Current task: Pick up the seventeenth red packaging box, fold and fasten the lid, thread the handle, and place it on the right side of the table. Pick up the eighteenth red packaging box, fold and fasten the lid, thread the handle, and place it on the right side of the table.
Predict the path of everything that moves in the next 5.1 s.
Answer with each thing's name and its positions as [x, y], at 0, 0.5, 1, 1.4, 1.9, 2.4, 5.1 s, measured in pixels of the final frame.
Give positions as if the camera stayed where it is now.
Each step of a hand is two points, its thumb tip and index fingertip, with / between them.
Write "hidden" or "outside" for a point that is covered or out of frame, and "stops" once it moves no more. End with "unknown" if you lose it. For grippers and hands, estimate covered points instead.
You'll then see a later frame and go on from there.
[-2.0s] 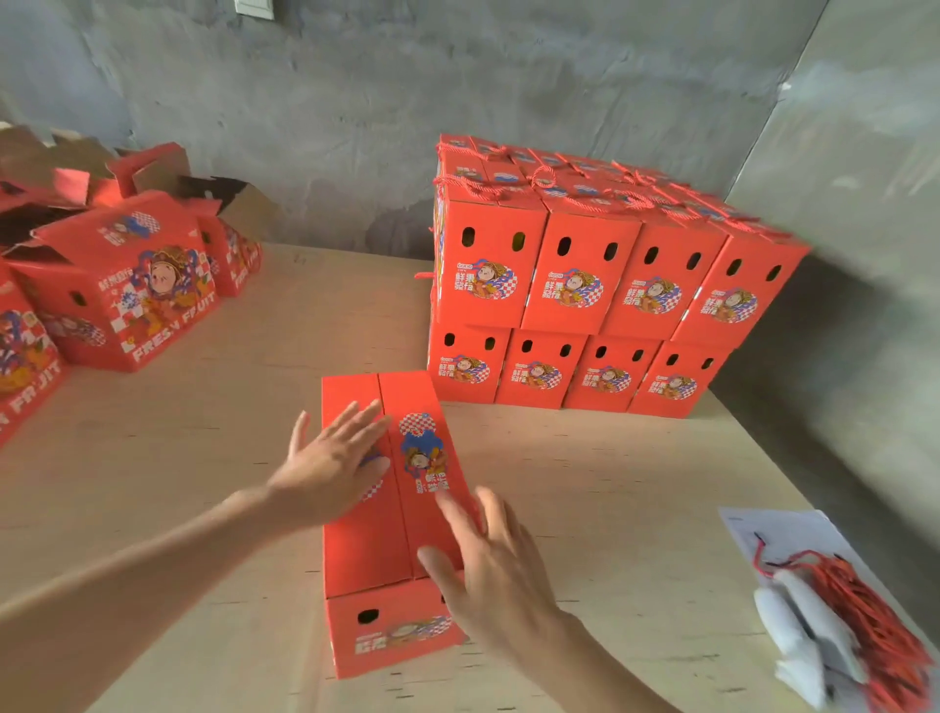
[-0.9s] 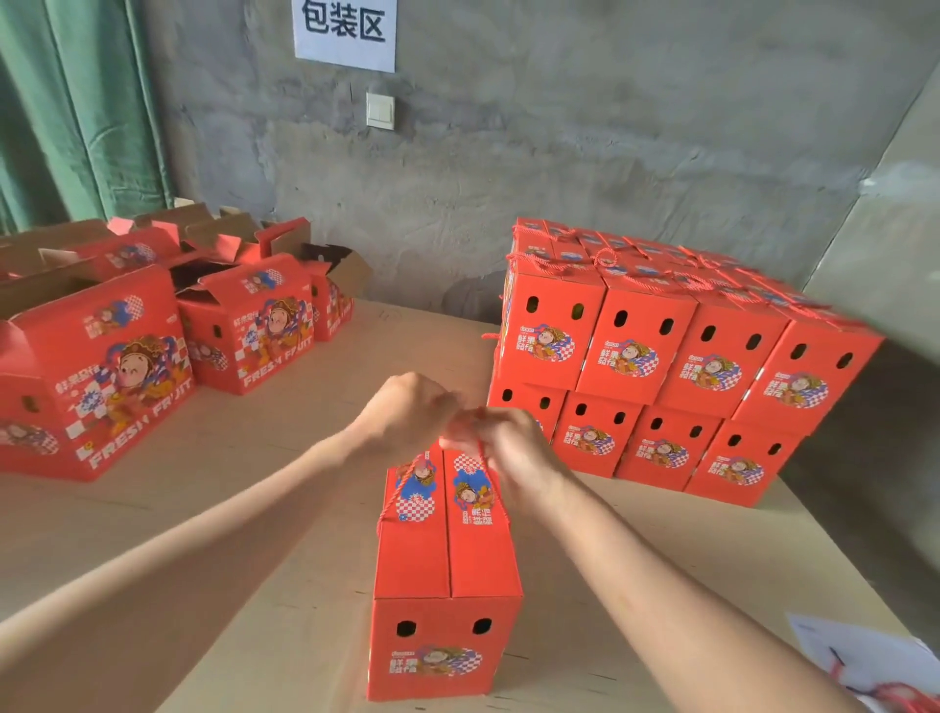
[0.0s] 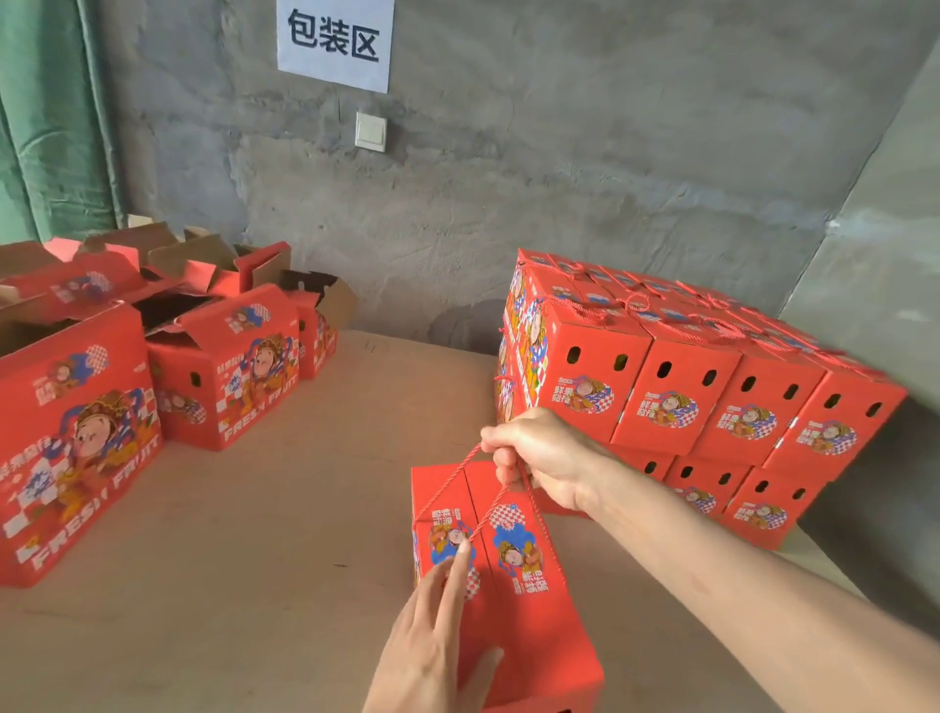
red fruit gift box with rope handles: [499, 588] [427, 411] [460, 398] [467, 379] [469, 357] [460, 342] [472, 371]
left hand: [510, 665]/[472, 546] [436, 425]/[437, 396] [457, 398]/[462, 397] [450, 386]/[458, 367] [444, 382]/[458, 351] [362, 411]/[367, 406] unknown
right hand: [484, 437]/[486, 449] [452, 322]/[447, 319] [475, 412]/[470, 371] [460, 399]/[469, 367] [460, 385]/[466, 353] [435, 372]/[433, 346] unknown

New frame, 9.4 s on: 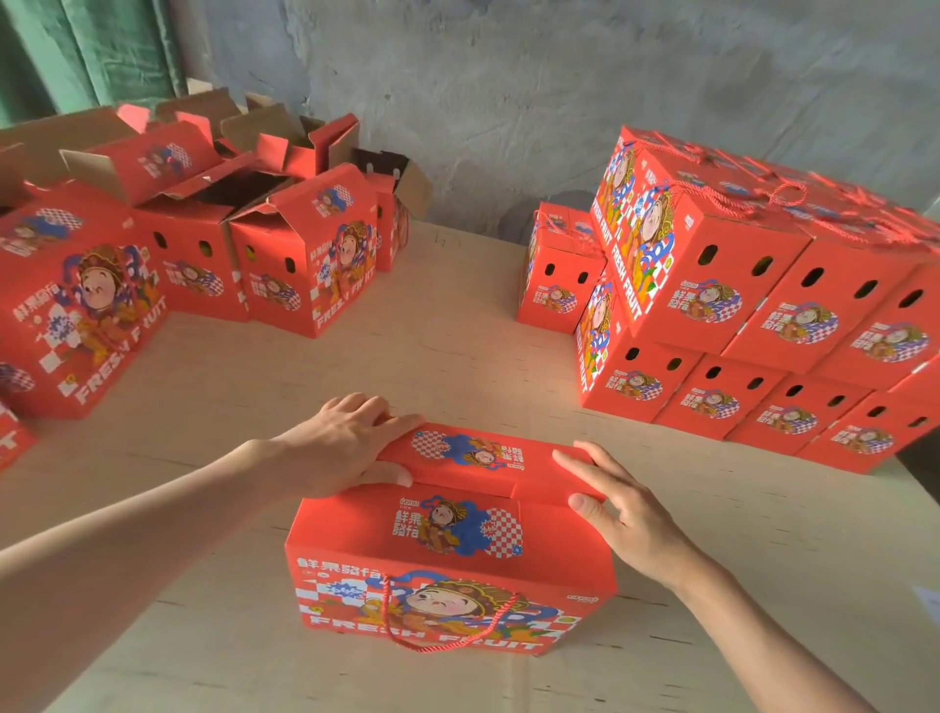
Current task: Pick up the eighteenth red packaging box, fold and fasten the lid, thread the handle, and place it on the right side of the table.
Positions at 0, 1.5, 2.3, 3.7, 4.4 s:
red fruit gift box with rope handles: [452, 537] [448, 533] [447, 503] [470, 498] [480, 423]
left hand: [411, 473]/[428, 400] [509, 567]/[489, 480] [388, 497]/[394, 563] [483, 512]/[446, 416] [445, 385]/[409, 334]
right hand: [569, 496]/[552, 453] [535, 484]/[514, 447] [497, 620]/[539, 514] [499, 293]/[512, 318] [483, 227]/[469, 244]

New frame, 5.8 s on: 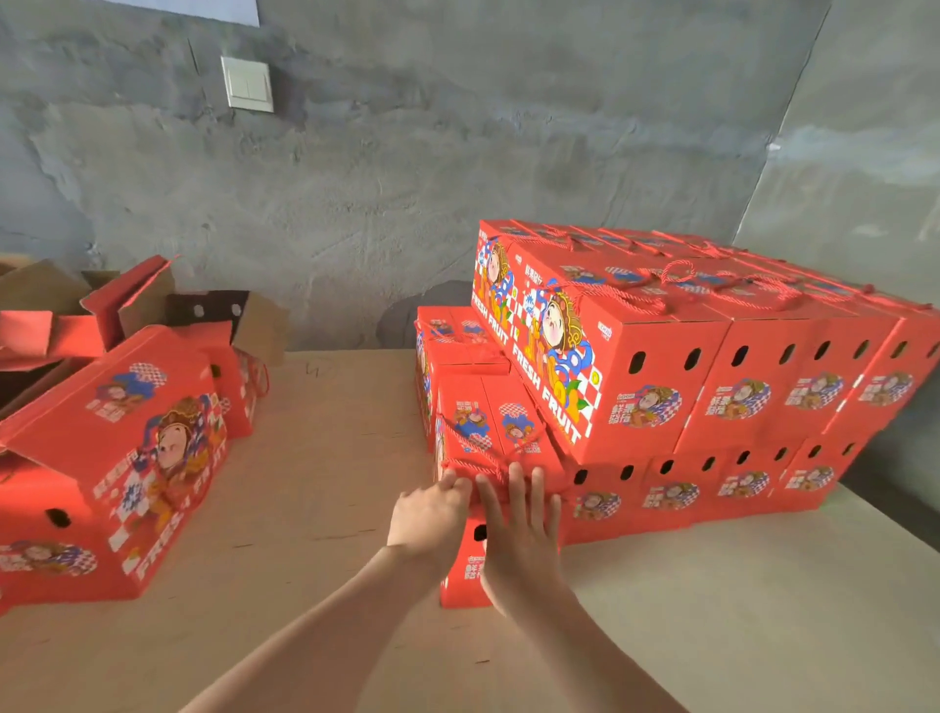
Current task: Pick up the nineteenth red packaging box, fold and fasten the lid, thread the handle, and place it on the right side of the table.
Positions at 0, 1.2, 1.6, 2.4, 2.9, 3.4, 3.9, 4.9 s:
red fruit gift box with rope handles: [492, 470] [509, 437] stops
red fruit gift box with rope handles: [115, 468] [115, 468] [113, 462] outside outside outside outside outside
left hand: [453, 497]/[462, 487] outside outside outside outside outside outside outside
right hand: [500, 589]/[486, 504] [61, 580]/[56, 531] [3, 584]/[19, 525] outside outside outside outside outside

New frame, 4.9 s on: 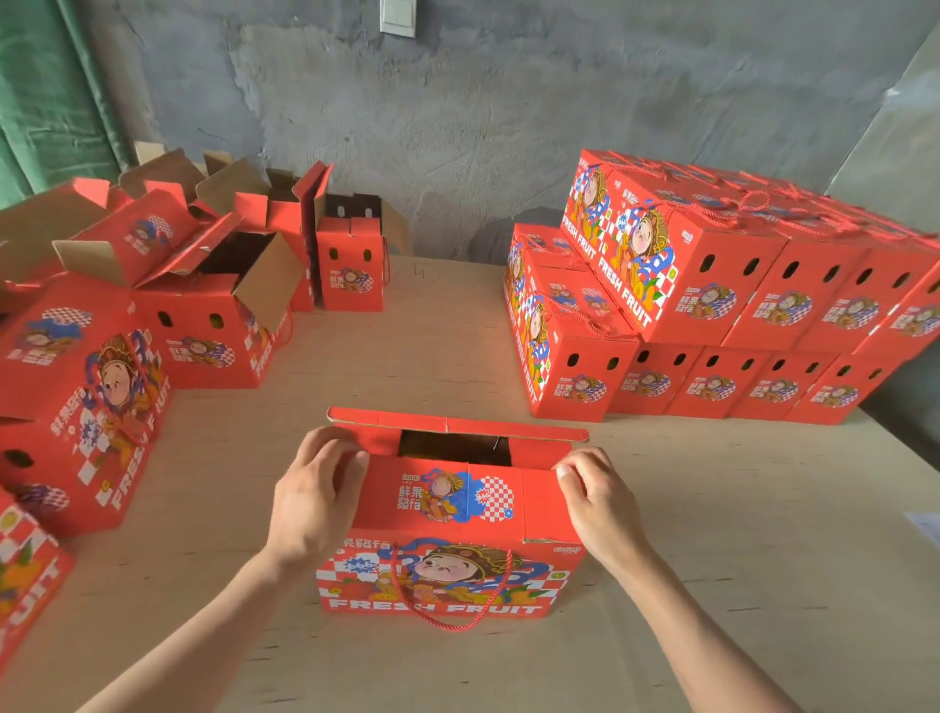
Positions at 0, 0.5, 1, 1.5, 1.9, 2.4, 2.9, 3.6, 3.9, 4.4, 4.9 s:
red fruit gift box with rope handles: [448, 522] [450, 521] [451, 520] [452, 519] [450, 519] [450, 516] [449, 512] [453, 509] [456, 487] [484, 494] [489, 497]
left hand: [362, 452]/[366, 455] [350, 444]/[353, 453] [358, 448]/[347, 457] [387, 468]/[336, 384] [417, 471]/[410, 402] [414, 458]/[415, 401] [467, 462]/[457, 403] [490, 523]/[469, 462] [448, 460]/[467, 426] [402, 466]/[398, 540] [423, 371]/[445, 393]
right hand: [564, 465]/[559, 476] [560, 463]/[564, 473] [556, 463]/[566, 473] [545, 483]/[551, 443] [543, 473]/[522, 429] [541, 465]/[517, 433] [537, 471]/[518, 435] [536, 460]/[515, 437] [546, 483]/[540, 458] [572, 493]/[546, 524] [518, 360]/[510, 375]

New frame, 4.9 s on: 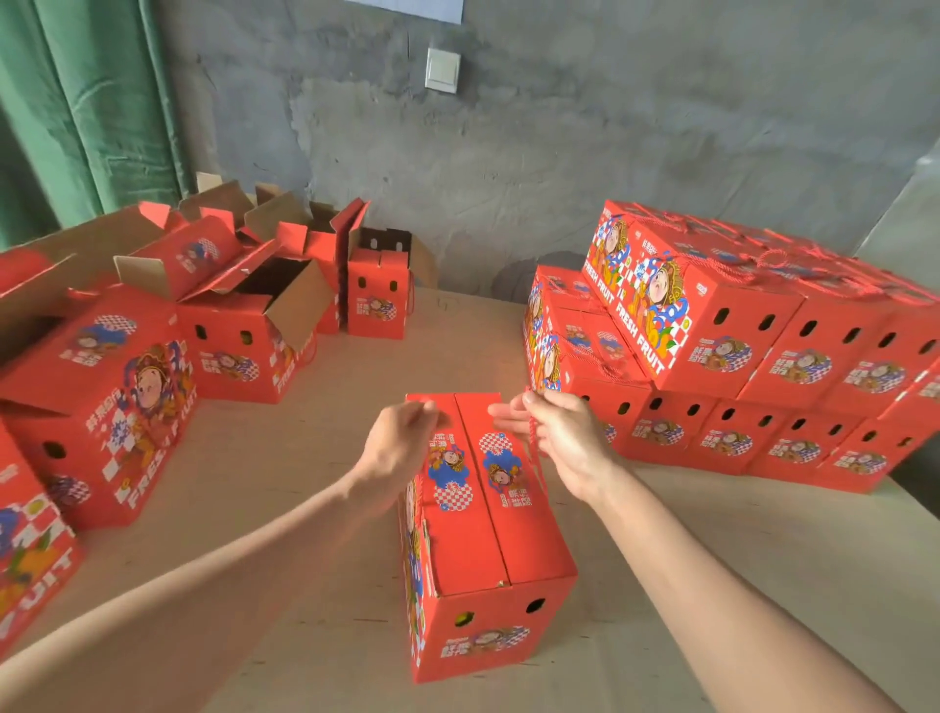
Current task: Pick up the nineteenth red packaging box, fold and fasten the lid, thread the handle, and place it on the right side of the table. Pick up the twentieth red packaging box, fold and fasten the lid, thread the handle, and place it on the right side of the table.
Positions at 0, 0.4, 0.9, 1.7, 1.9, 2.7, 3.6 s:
red fruit gift box with rope handles: [482, 529] [479, 534] [501, 510] [630, 249] [639, 246] [601, 267] [592, 251]
left hand: [429, 399]/[449, 422] [437, 403]/[433, 424] [467, 498]/[480, 435] [628, 311]/[624, 246] [611, 296]/[616, 243] [589, 374]/[573, 328] [582, 361]/[578, 369]
right hand: [521, 396]/[512, 410] [498, 397]/[486, 397] [507, 329]/[510, 336] [672, 119]/[670, 131] [675, 150]/[666, 167] [593, 274]/[596, 227] [563, 341]/[558, 337]

